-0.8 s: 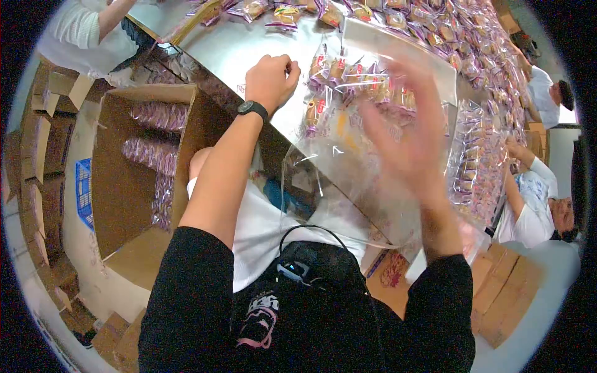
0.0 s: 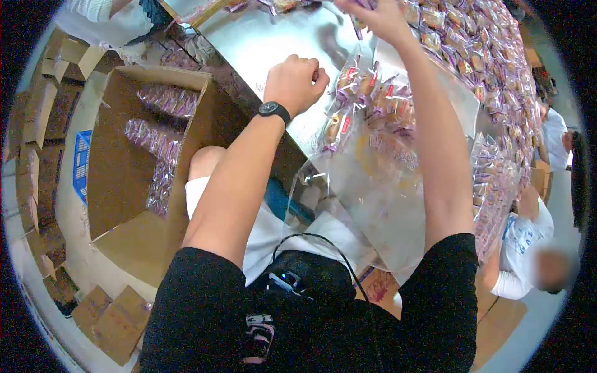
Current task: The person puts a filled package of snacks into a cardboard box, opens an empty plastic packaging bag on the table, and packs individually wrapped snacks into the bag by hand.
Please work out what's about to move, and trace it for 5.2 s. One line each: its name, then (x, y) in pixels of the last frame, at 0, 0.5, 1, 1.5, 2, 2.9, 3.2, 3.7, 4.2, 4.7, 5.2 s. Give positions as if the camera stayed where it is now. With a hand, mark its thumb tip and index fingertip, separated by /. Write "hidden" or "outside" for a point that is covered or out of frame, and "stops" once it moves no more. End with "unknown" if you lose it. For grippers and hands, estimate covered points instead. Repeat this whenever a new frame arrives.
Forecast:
pair of purple-edged wrapped snack cakes: (359, 7) (441, 70) (372, 237) (366, 246) (386, 175) (398, 172) (394, 172) (394, 172) (394, 172) (384, 168) (374, 154)
right hand: (340, 3)/outside (432, 95)/(429, 58) (362, 258)/(372, 221) (371, 262)/(369, 230) (381, 195)/(394, 166) (345, 170)/(369, 145) (341, 167)/(358, 138) (336, 157)/(355, 134) (332, 162)/(352, 139) (368, 189)/(383, 166) (357, 167)/(386, 150)

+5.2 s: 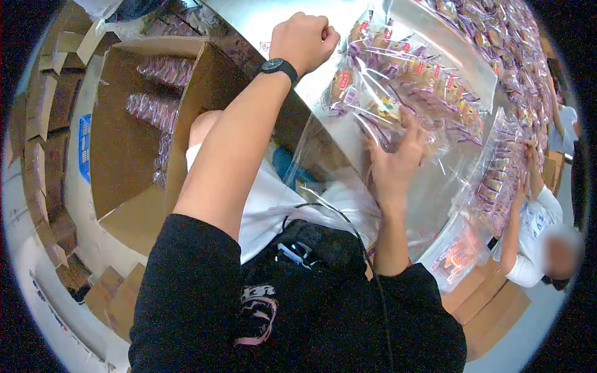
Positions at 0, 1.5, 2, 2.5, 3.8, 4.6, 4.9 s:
pair of purple-edged wrapped snack cakes: (392, 115) (382, 104) (379, 94) stops
handful of purple-edged wrapped snack cakes: hidden hidden hidden hidden hidden (489, 16) (527, 48)
right hand: (372, 129)/(403, 112) (387, 142)/(413, 115) (379, 120)/(407, 101) (370, 232)/(369, 235) outside (480, 16)/(495, 11) (516, 49)/(522, 38)

